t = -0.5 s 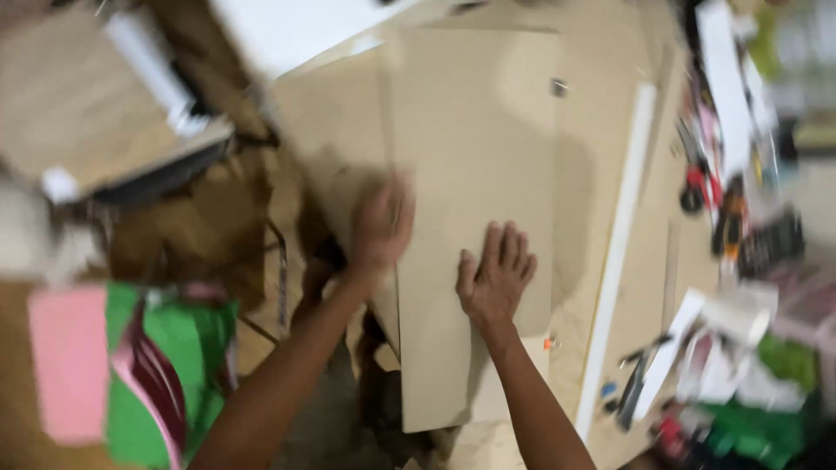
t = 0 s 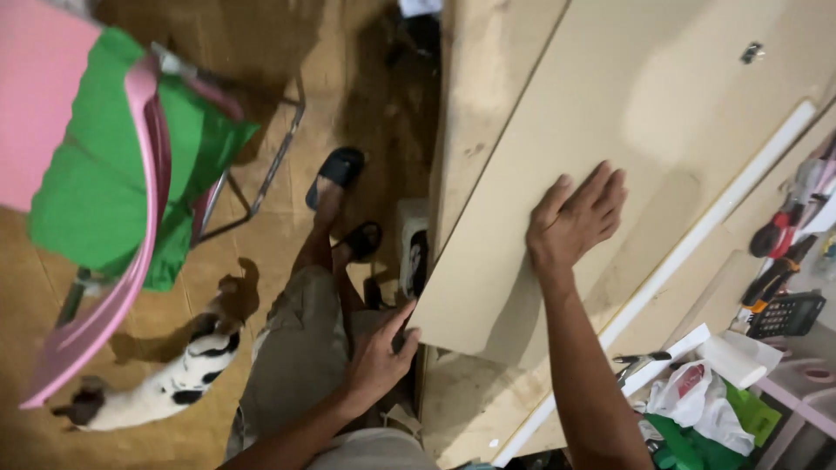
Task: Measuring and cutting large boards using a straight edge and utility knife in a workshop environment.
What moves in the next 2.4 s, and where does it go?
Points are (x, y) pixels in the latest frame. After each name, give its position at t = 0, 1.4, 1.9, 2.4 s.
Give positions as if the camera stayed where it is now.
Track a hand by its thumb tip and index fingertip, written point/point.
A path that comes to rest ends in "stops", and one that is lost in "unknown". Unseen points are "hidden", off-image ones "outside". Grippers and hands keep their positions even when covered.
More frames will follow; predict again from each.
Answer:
large beige board: (585, 163) (600, 150) (602, 143) (605, 103)
left hand: (418, 332)/(414, 301) (441, 300)/(432, 267) (466, 267)/(448, 225) (471, 252)/(457, 213)

